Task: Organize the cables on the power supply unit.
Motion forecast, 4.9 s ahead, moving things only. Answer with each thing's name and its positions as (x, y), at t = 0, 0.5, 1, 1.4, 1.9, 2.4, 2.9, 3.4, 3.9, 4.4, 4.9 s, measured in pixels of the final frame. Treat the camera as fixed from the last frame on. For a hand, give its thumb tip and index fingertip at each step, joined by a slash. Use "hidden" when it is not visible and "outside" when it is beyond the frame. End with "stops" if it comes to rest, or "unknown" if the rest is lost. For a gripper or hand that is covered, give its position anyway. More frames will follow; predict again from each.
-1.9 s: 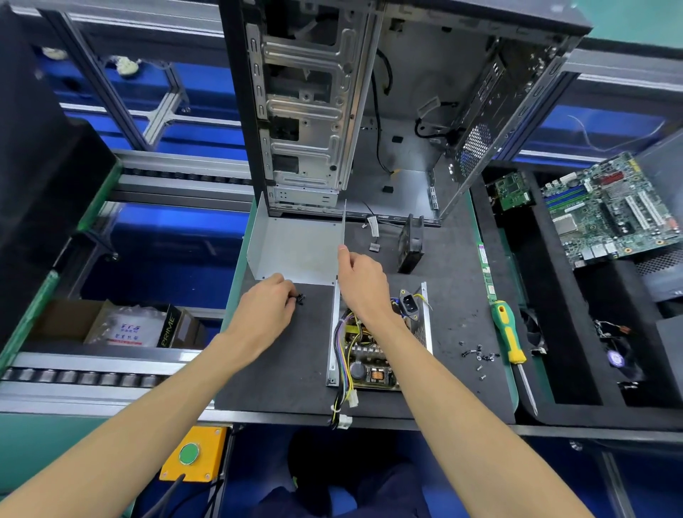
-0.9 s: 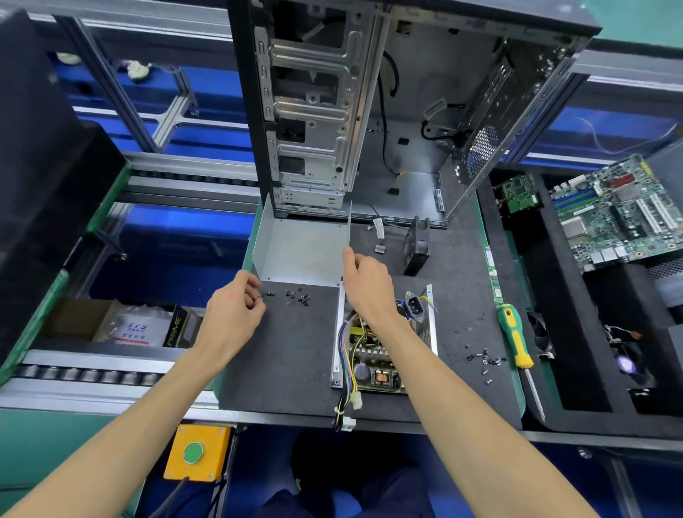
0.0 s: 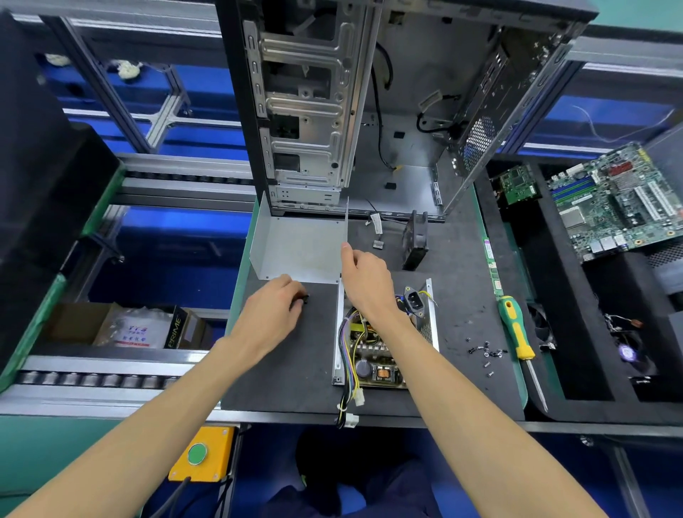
left hand: (298, 298)/(302, 292) (307, 287)/(304, 290) (284, 310)/(294, 307) (245, 301)/(251, 297) (258, 296)/(257, 290) (288, 306)/(294, 295) (306, 321)/(310, 294) (302, 307)/(301, 283) (277, 295)/(300, 285) (289, 296)/(302, 288) (304, 294)/(307, 294)

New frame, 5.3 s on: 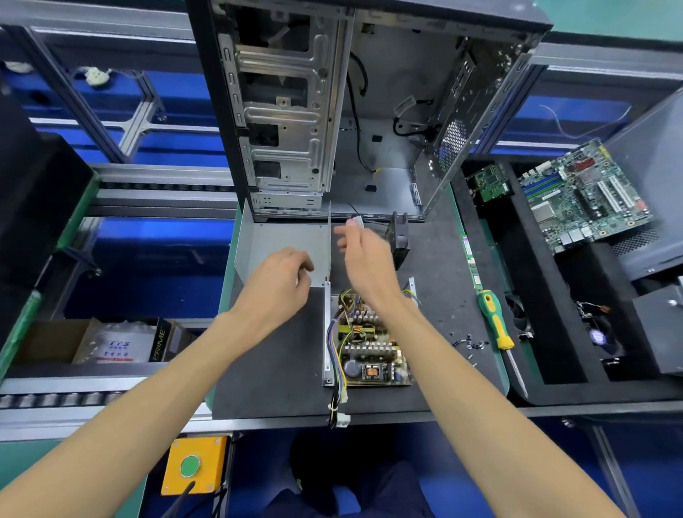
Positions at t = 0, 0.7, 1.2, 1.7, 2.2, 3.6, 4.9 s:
power supply circuit board with cables: (369, 343) (374, 340) (380, 332) (382, 336) (381, 339) (383, 331) (377, 337)
left hand: (301, 270)/(310, 269) (401, 327)/(399, 287) (390, 311)/(391, 297) (414, 337)/(403, 285) (373, 344)/(390, 285) (385, 324)/(387, 272) (375, 351)/(380, 294)
right hand: (350, 223)/(332, 246) (418, 279)/(393, 285) (409, 278)/(392, 283) (410, 279)/(398, 280) (411, 278)/(394, 283) stops

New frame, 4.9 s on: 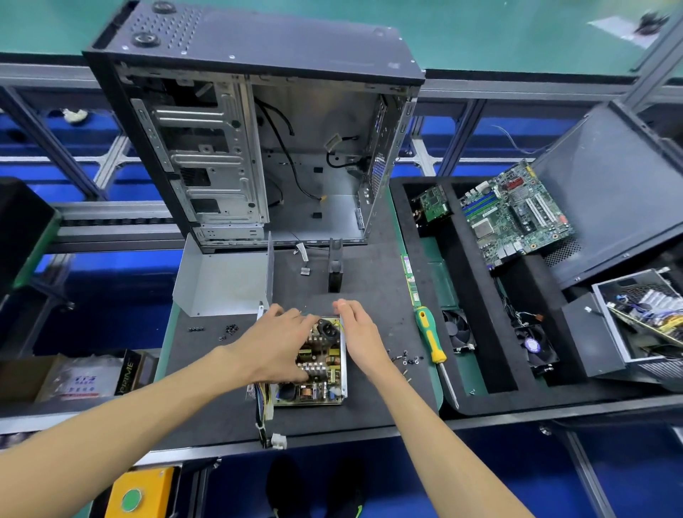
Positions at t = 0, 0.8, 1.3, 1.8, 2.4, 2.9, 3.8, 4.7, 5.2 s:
power supply circuit board with cables: (312, 360) (311, 356) (303, 356) (301, 363) (295, 360) (295, 365) (300, 357) stops
left hand: (309, 373)/(316, 317) (310, 367)/(320, 319) (261, 337)/(264, 306) (272, 346)/(255, 345) (247, 297)/(248, 321) (249, 282)/(259, 309) (310, 279)/(298, 269) (257, 246)/(268, 258) (313, 257)/(320, 266)
right hand: (342, 303)/(331, 308) (343, 301)/(335, 287) (269, 346)/(272, 305) (264, 343)/(267, 326) (293, 312)/(285, 308) (271, 348)/(270, 330) (306, 260)/(305, 287) (324, 314)/(331, 298) (283, 307)/(299, 282)

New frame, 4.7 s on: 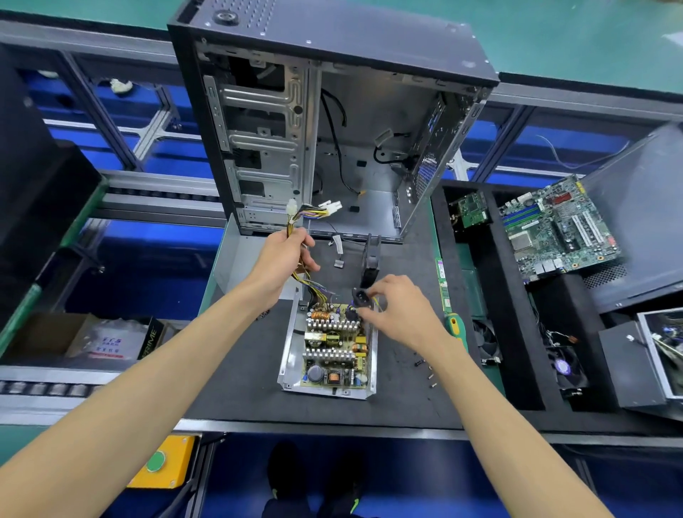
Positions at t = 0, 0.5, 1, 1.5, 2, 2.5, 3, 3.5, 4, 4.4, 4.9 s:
power supply circuit board with cables: (334, 348) (333, 346) (331, 346) (334, 349) (334, 349) (324, 339) (322, 340) (318, 339) (317, 339) (319, 340) (327, 347)
left hand: (301, 233)/(312, 246) (357, 250)/(365, 260) (331, 290)/(350, 269) (299, 327)/(302, 296) (297, 333)/(299, 304) (299, 332)/(306, 308) (296, 333)/(301, 307) (295, 327)/(301, 302) (289, 326)/(304, 304) (293, 377)/(307, 307) (297, 368)/(314, 299)
right hand: (358, 308)/(365, 293) (319, 296)/(335, 273) (333, 302)/(326, 293) (305, 361)/(308, 304) (313, 361)/(306, 310) (309, 342)/(314, 299) (308, 344)/(311, 300) (312, 340)/(311, 294) (313, 331)/(318, 291) (305, 337)/(314, 297) (297, 352)/(312, 304)

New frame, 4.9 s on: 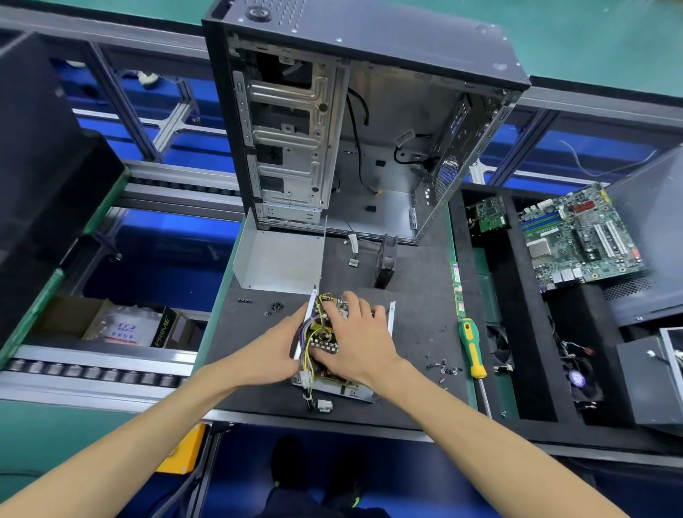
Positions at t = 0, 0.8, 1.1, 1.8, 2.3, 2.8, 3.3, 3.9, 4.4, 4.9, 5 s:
power supply circuit board with cables: (339, 345) (349, 354) (350, 357) (355, 359) (360, 350) (366, 349) (364, 348) (361, 349) stops
metal power supply base tray: (345, 348) (353, 353) (356, 355) (359, 356) (364, 350) stops
left hand: (309, 364)/(329, 297) (320, 359)/(332, 321) (324, 387)/(335, 289) (309, 379)/(342, 296) (319, 374)/(346, 288) (325, 356)/(347, 295) (334, 330)/(343, 293) (328, 325)/(334, 304) (329, 309)/(330, 310) stops
right hand: (309, 349)/(326, 301) (317, 349)/(334, 315) (315, 350)/(335, 313) (327, 361)/(339, 317) (335, 352)/(342, 307) (345, 360)/(349, 315) (346, 358)/(352, 309) (342, 354)/(351, 307) (340, 359)/(347, 309) (336, 357)/(343, 311) (334, 356)/(342, 310)

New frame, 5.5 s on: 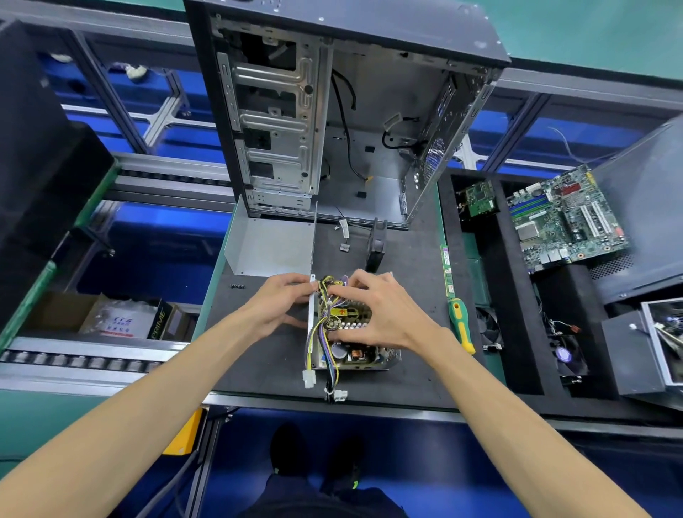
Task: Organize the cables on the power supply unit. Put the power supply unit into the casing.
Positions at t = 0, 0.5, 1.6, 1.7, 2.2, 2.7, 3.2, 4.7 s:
power supply circuit board with cables: (348, 324) (349, 338) (338, 263) (339, 259) (313, 227) (328, 221) (359, 210) (397, 212)
metal power supply base tray: (352, 324) (349, 317) (340, 348) stops
small black cooling fan: (376, 246) (376, 246) (376, 246) (376, 246) (376, 246) (383, 236) (442, 244) hidden
left hand: (318, 285)/(323, 285) (316, 277)/(317, 278) (330, 235)/(334, 248) (336, 241)/(331, 237) (286, 207)/(301, 209) (300, 199)/(315, 200) (336, 189)/(350, 194) (380, 186)/(380, 203)
right hand: (329, 332)/(328, 286) (333, 335)/(331, 291) (325, 262)/(337, 222) (320, 261)/(334, 212) (405, 223)/(413, 210) (379, 247)/(384, 262) (439, 253)/(435, 268) (395, 214)/(420, 191)

